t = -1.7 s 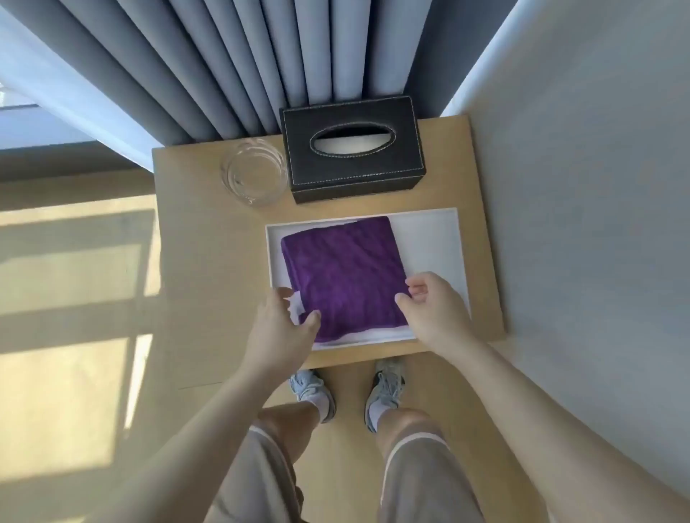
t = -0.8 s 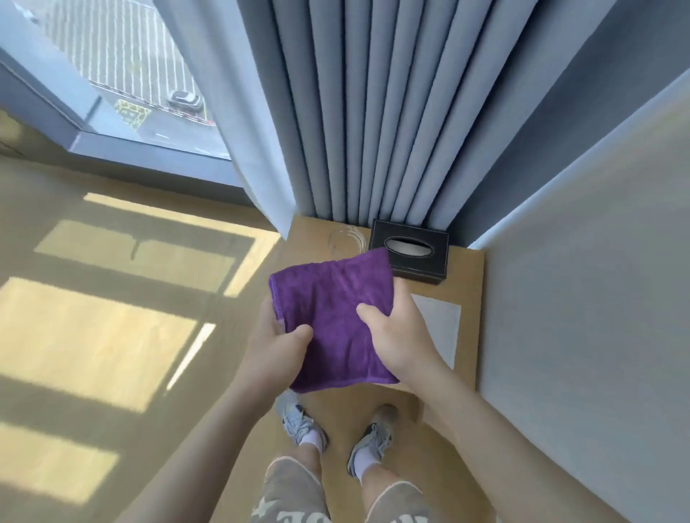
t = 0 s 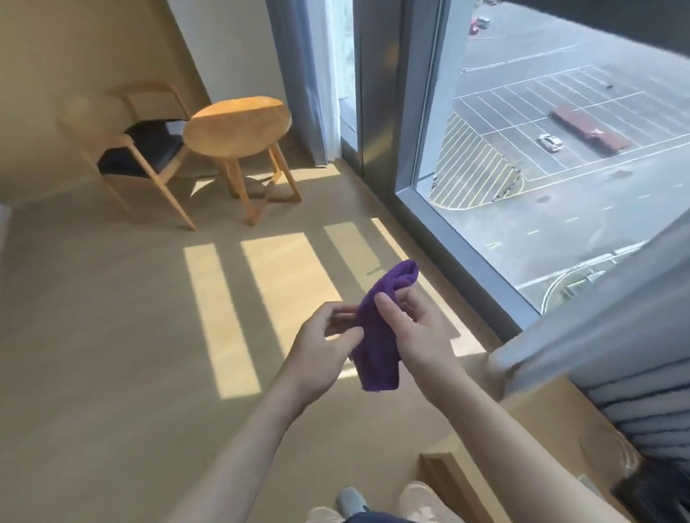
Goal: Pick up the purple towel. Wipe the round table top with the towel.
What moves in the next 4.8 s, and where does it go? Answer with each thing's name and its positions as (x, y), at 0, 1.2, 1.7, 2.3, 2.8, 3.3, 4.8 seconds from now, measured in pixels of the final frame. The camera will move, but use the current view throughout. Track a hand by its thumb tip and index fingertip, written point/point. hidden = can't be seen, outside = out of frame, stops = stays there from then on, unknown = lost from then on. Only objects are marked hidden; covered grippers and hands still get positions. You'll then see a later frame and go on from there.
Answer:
purple towel: (379, 327) (270, 137) (224, 63) (208, 55) (205, 53) (212, 64) (273, 113)
left hand: (357, 329)/(360, 312) (247, 134)/(257, 144) (208, 86)/(206, 76) (207, 54)/(212, 56) (199, 35)/(201, 51) (208, 61)/(211, 68) (254, 122)/(254, 114)
right hand: (378, 293)/(376, 307) (260, 99)/(259, 109) (220, 45)/(216, 52) (212, 40)/(215, 45) (208, 45)/(205, 47) (221, 55)/(225, 63) (264, 117)/(268, 109)

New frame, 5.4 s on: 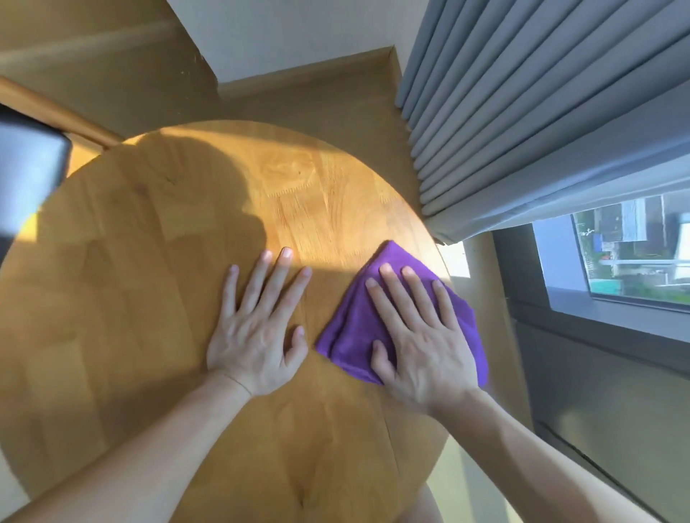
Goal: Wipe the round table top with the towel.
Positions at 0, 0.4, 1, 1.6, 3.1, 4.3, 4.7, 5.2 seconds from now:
purple towel: (401, 318) (411, 349) (396, 271) (378, 254) (372, 247) (369, 285) (317, 278) (346, 275)
left hand: (296, 327)/(303, 265) (300, 329)/(298, 269) (290, 325)/(294, 267) (287, 320)/(285, 260) (270, 310)/(244, 252) (227, 306)/(197, 261) (192, 303)/(148, 264) (190, 300)/(148, 262)
right hand: (378, 339)/(378, 279) (324, 341)/(332, 280) (341, 245)/(352, 186) (338, 226)/(343, 162) (314, 219)/(329, 159) (323, 237)/(300, 192) (241, 240)/(251, 179) (283, 224)/(275, 162)

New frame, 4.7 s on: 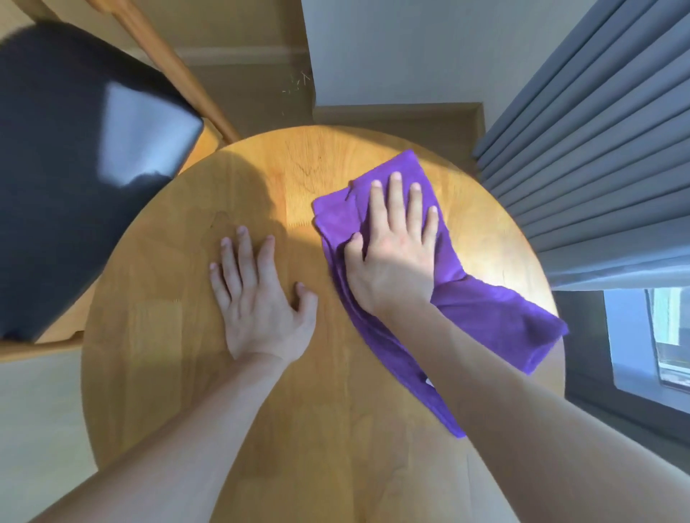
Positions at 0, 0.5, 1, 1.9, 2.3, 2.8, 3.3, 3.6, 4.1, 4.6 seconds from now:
purple towel: (426, 289) (455, 292) (433, 294) (447, 283) (405, 272) (420, 264) (456, 289) (439, 248) (472, 276) (438, 280)
left hand: (295, 287)/(263, 241) (294, 283)/(264, 239) (292, 286)/(263, 240) (296, 285)/(271, 238) (299, 286)/(284, 235) stops
right hand: (362, 236)/(383, 183) (402, 230)/(405, 173) (375, 255)/(361, 201) (397, 239)/(396, 184) (348, 226)/(360, 171) (371, 195)/(399, 152) (410, 246)/(392, 200) (358, 210)/(361, 161) (410, 263)/(405, 203) (365, 282)/(355, 230)

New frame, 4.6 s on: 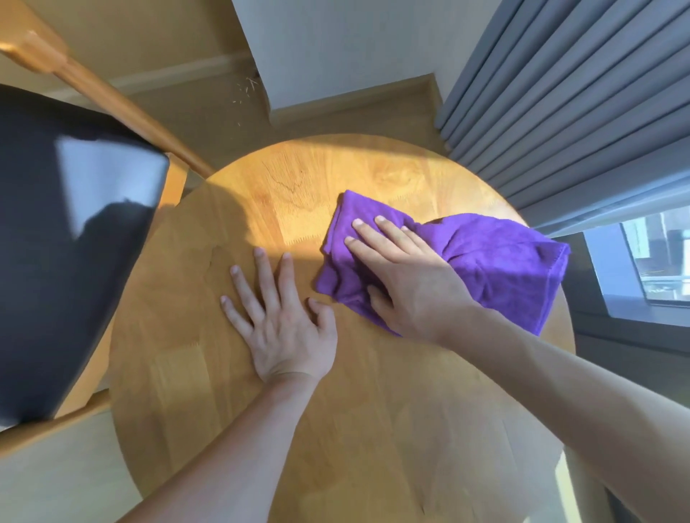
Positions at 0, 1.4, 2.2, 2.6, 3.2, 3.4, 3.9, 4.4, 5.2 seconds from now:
purple towel: (444, 267) (427, 253) (447, 248) (409, 229) (459, 229) (425, 234) (463, 235) (425, 245) (404, 231)
right hand: (375, 285)/(353, 236) (351, 274)/(324, 224) (391, 256)/(346, 214) (320, 222)/(299, 176) (382, 217)/(373, 170) (330, 233)/(305, 187) (413, 242)/(382, 188) (375, 267)/(315, 240) (352, 257)/(297, 246)

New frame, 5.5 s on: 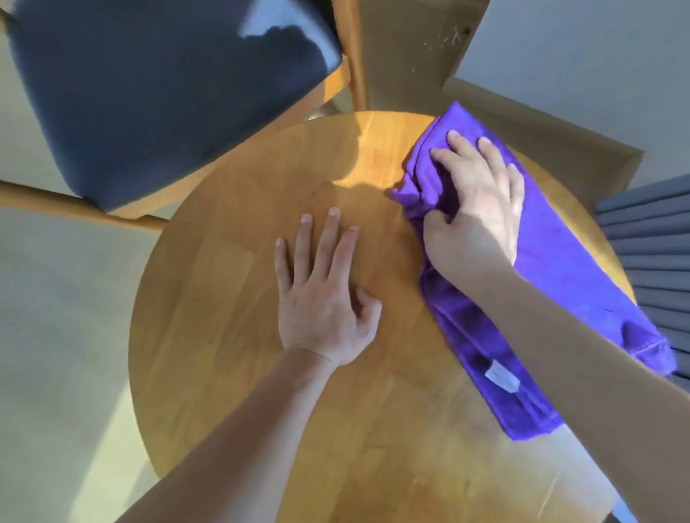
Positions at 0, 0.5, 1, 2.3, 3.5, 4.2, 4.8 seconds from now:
purple towel: (517, 280) (508, 276) (477, 266) (472, 263) (407, 273) (373, 266) (381, 268)
left hand: (357, 289)/(347, 229) (358, 289)/(348, 230) (359, 288)/(348, 240) (355, 291)/(346, 237) (254, 288)/(241, 240) stops
right hand: (445, 223)/(434, 155) (458, 202)/(428, 190) (396, 258)/(361, 208) (392, 225)/(355, 186) (302, 256)/(290, 208) (279, 227)/(266, 180) (276, 225)/(266, 168)

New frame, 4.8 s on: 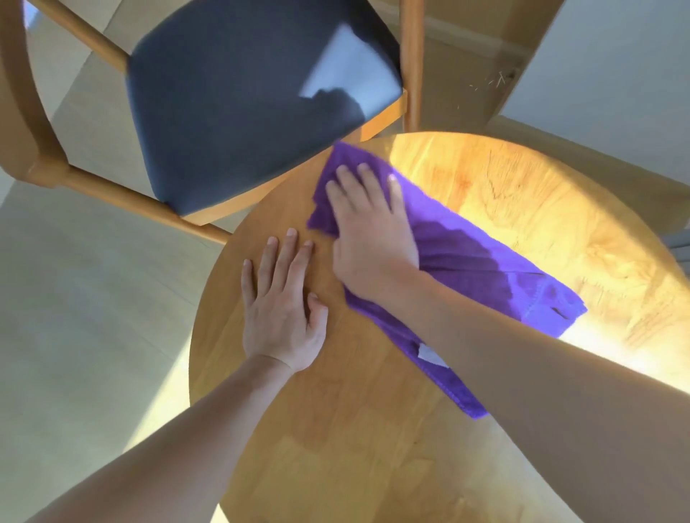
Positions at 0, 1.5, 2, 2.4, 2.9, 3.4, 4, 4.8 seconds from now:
purple towel: (437, 275) (422, 266) (405, 256) (395, 266) (374, 260) (375, 265) (413, 261) (369, 258)
left hand: (314, 287)/(306, 244) (296, 285)/(276, 242) (299, 291)/(277, 243) (302, 293)/(279, 245) (304, 292)/(283, 246) (296, 292)/(280, 247) (297, 393)/(270, 355) (304, 388)/(274, 352)
right hand: (340, 227)/(336, 176) (332, 239)/(316, 192) (329, 242)/(308, 194) (345, 264)/(308, 223) (324, 245)/(294, 196) (311, 237)/(307, 178) (353, 245)/(318, 194) (286, 253)/(246, 216)

